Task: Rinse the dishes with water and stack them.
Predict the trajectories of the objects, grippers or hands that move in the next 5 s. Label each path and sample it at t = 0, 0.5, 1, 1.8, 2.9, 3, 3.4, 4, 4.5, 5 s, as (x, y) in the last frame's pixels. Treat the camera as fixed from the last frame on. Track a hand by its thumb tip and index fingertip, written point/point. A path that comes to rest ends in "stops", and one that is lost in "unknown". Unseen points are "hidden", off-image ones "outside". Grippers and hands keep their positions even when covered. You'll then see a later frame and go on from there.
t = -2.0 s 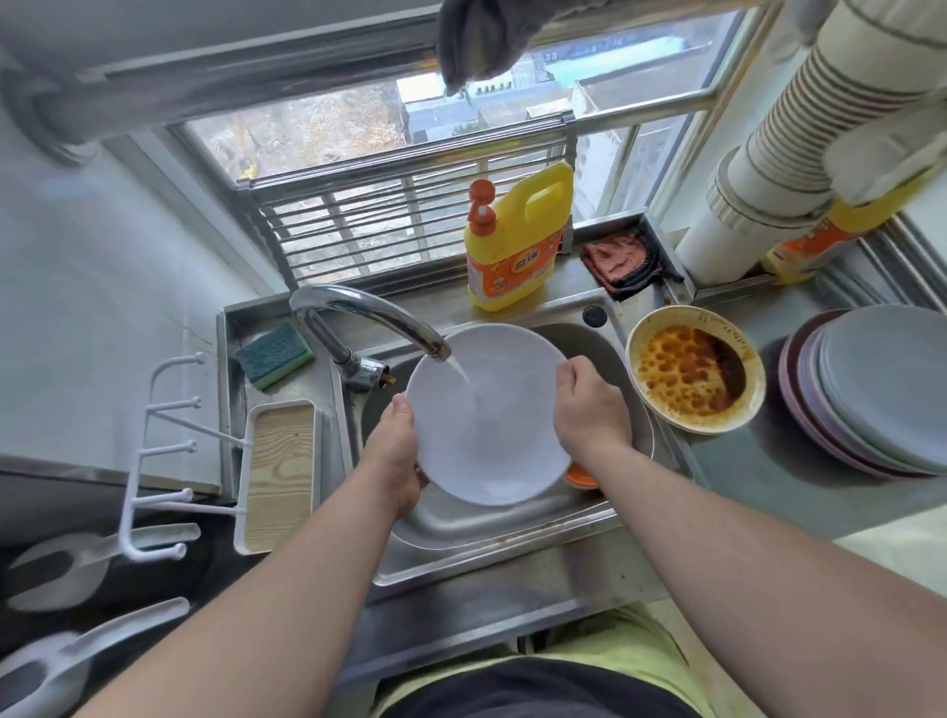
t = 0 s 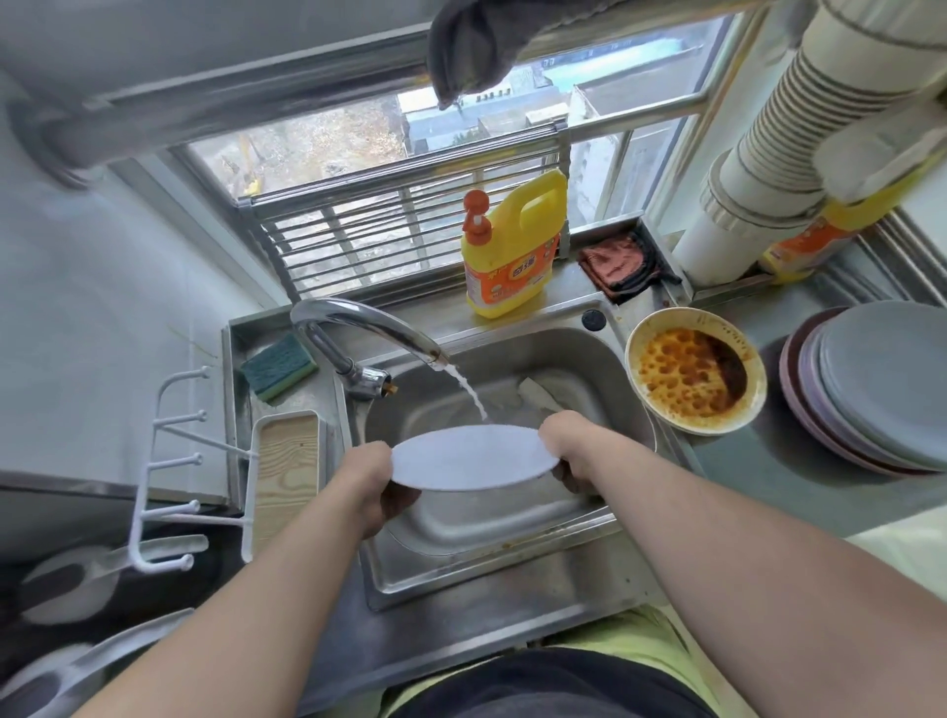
large white plate: (473, 457) (549, 457) (838, 381) (939, 377) (939, 371) (939, 371) (939, 371) (939, 371) (939, 371) hidden
small white shallow dish: (695, 370) (695, 370) (695, 370) (695, 370) (694, 381) (693, 383) (682, 386) (688, 371) (555, 406) (492, 454)
left hand: (387, 467)/(405, 459) (463, 469)/(472, 472) (751, 351)/(751, 349) (762, 340)/(766, 336) (625, 400)/(637, 414) (628, 395)/(627, 407) (610, 398)/(623, 410) (623, 371)/(634, 381) (478, 402)/(500, 408) (424, 455)/(442, 453)
right hand: (557, 445)/(550, 454) (630, 402)/(623, 407) outside outside (742, 349)/(752, 341) (743, 355)/(759, 349) (735, 357)/(756, 352) (752, 318)/(748, 342) (625, 358)/(627, 394) (548, 419)/(542, 439)

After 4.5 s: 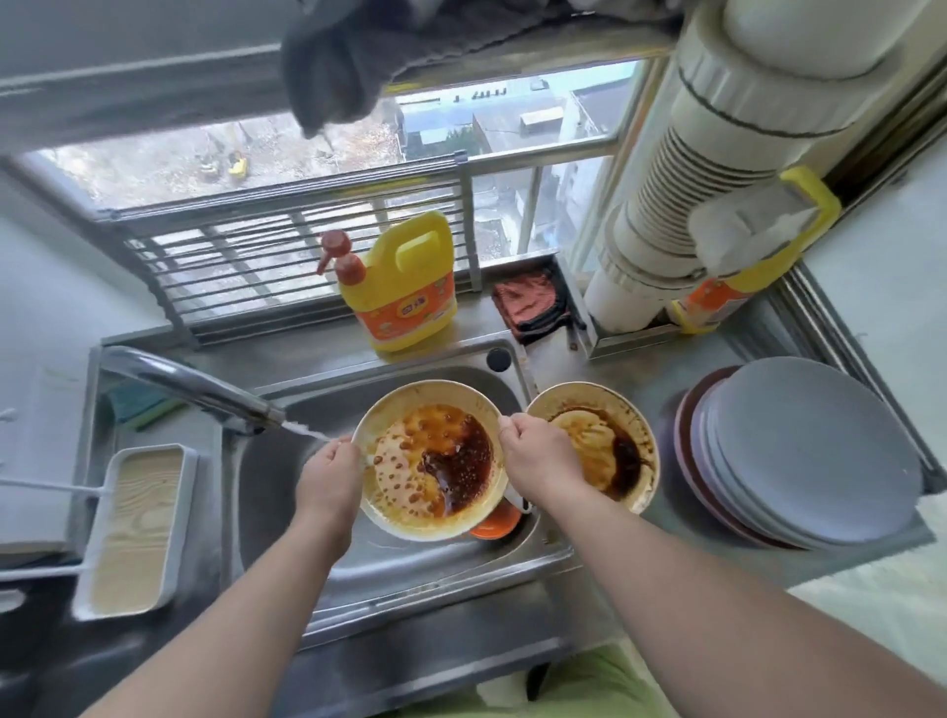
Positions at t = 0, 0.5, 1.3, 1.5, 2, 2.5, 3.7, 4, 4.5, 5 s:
small white shallow dish: (431, 459) (376, 499) (366, 474) (361, 470) (389, 472) (391, 487) (380, 485) (368, 472) (387, 468) (390, 475)
left hand: (350, 450)/(375, 457) (302, 497)/(325, 494) (290, 482)/(297, 463) (289, 485)/(295, 463) (337, 486)/(358, 481) (321, 489)/(331, 514) (308, 493)/(319, 519) (294, 488)/(312, 503) (334, 486)/(354, 494) (323, 494)/(349, 501)
right hand: (506, 412)/(506, 451) (437, 465)/(433, 484) (428, 447)/(418, 460) (427, 447)/(412, 453) (439, 442)/(433, 443) (457, 457)/(451, 463) (447, 457)/(443, 464) (434, 453)/(432, 463) (439, 447)/(439, 451) (451, 446)/(442, 447)

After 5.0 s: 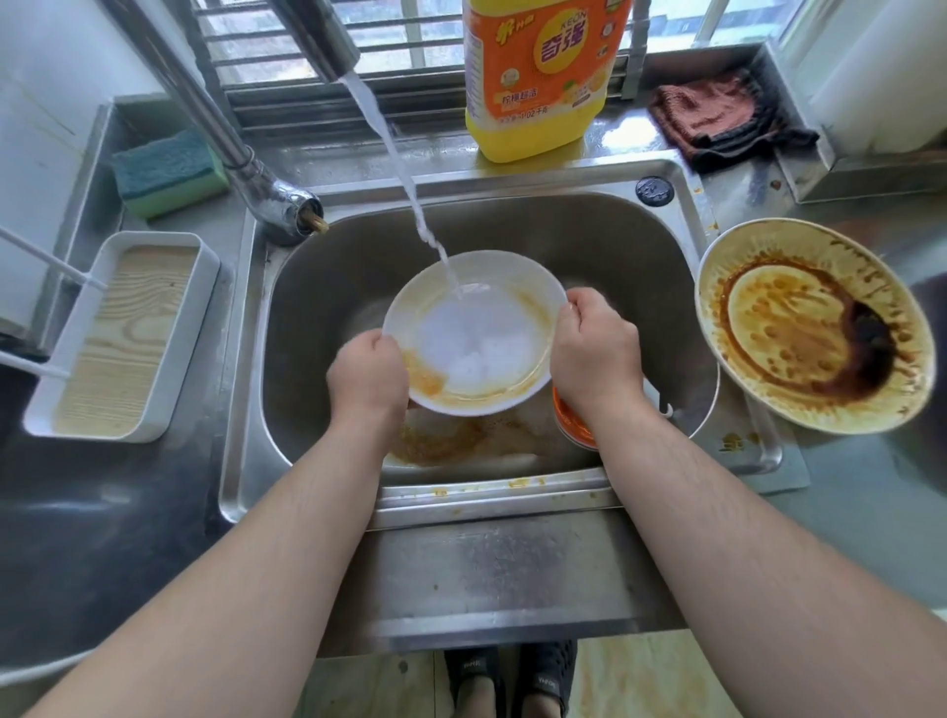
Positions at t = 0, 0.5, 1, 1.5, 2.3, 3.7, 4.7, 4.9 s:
small white shallow dish: (476, 332) (441, 323) (420, 315) (446, 321) (423, 313) (436, 329) (423, 328) (413, 312)
left hand: (380, 345)/(415, 359) (345, 308)/(363, 296) (379, 323)/(370, 277) (373, 309)/(372, 295) (377, 315)/(356, 281) (373, 336)/(383, 304) (351, 324)/(343, 294) (383, 329)/(354, 275)
right hand: (575, 297)/(555, 304) (533, 324)/(518, 346) (515, 342)/(499, 356) (532, 352)/(507, 355) (515, 346)/(499, 358) (524, 333)/(506, 341) (516, 338)/(498, 354) (506, 347)/(488, 366)

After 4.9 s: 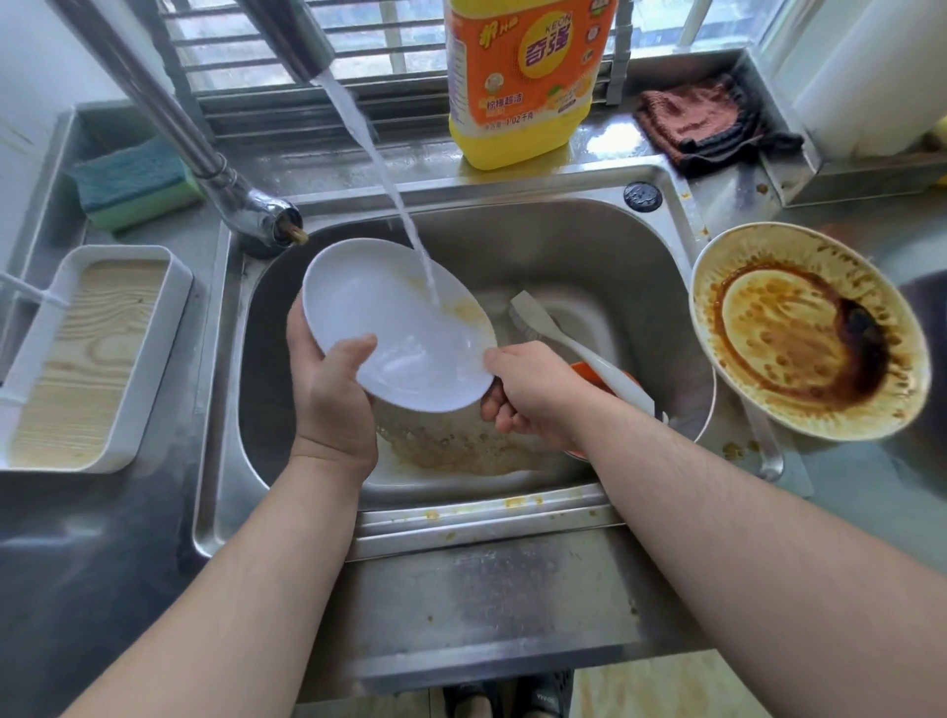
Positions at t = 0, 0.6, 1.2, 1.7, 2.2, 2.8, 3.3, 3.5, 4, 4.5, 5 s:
small white shallow dish: (400, 324) (429, 326) (405, 323) (418, 334) (441, 352) (444, 362) (377, 317) (365, 343) (549, 323) (420, 323) (456, 291)
left hand: (368, 343)/(336, 287) (369, 343)/(349, 283) (359, 336)/(334, 283) (347, 346)/(347, 286) (359, 345)/(347, 313) (354, 337)/(370, 315) (291, 267)/(307, 240) (276, 317)/(291, 346) (456, 283)/(495, 328) (330, 205)/(360, 245) (304, 269)/(414, 298)
right hand: (497, 357)/(478, 377) (523, 355)/(507, 355) (507, 351)/(493, 362) (498, 351)/(488, 331) (536, 320)/(519, 333) (530, 324)/(516, 342) (452, 299)/(438, 321) (458, 279)/(445, 298) (624, 265)/(633, 255) (504, 337)/(503, 372) (572, 228)/(553, 234)

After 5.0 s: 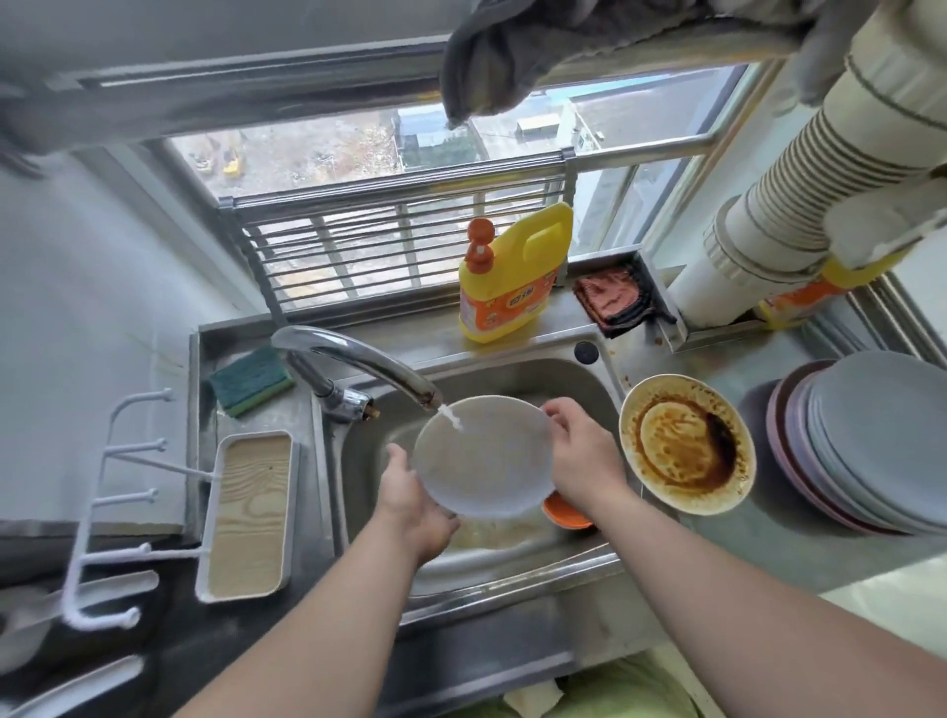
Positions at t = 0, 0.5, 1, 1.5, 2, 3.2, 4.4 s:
small white shallow dish: (487, 456) (522, 446) (447, 439) (429, 460) (492, 465) (432, 408) (501, 492)
left hand: (391, 447)/(456, 453) (469, 443)/(483, 424) (417, 442)/(420, 429) (393, 492)/(409, 494) (439, 488)/(451, 491) (377, 438)/(368, 431) (429, 509)/(443, 501)
right hand: (549, 420)/(540, 423) (591, 471)/(581, 458) (503, 427)/(497, 428) (450, 422)/(456, 428) (546, 460)/(538, 440) (491, 387)/(484, 385) (534, 449)/(545, 459)

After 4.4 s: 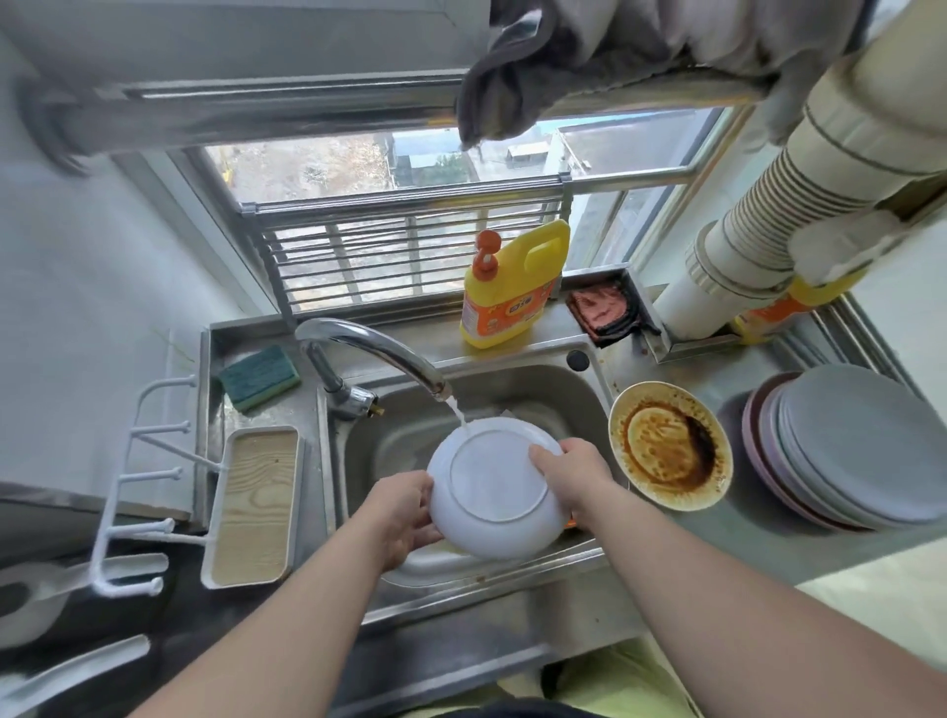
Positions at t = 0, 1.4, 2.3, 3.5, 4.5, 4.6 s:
small white shallow dish: (499, 486) (510, 418) (465, 441) (428, 483) (517, 435) (517, 457)
left hand: (432, 499)/(445, 493) (445, 395)/(453, 406) (423, 491)/(423, 482) (366, 455)/(392, 458) (461, 441)/(483, 429) (456, 458)/(464, 435)
right hand: (530, 446)/(540, 456) (566, 382)/(566, 413) (523, 417)/(510, 413) (475, 451)/(466, 453) (583, 386)/(556, 409) (571, 405)/(546, 413)

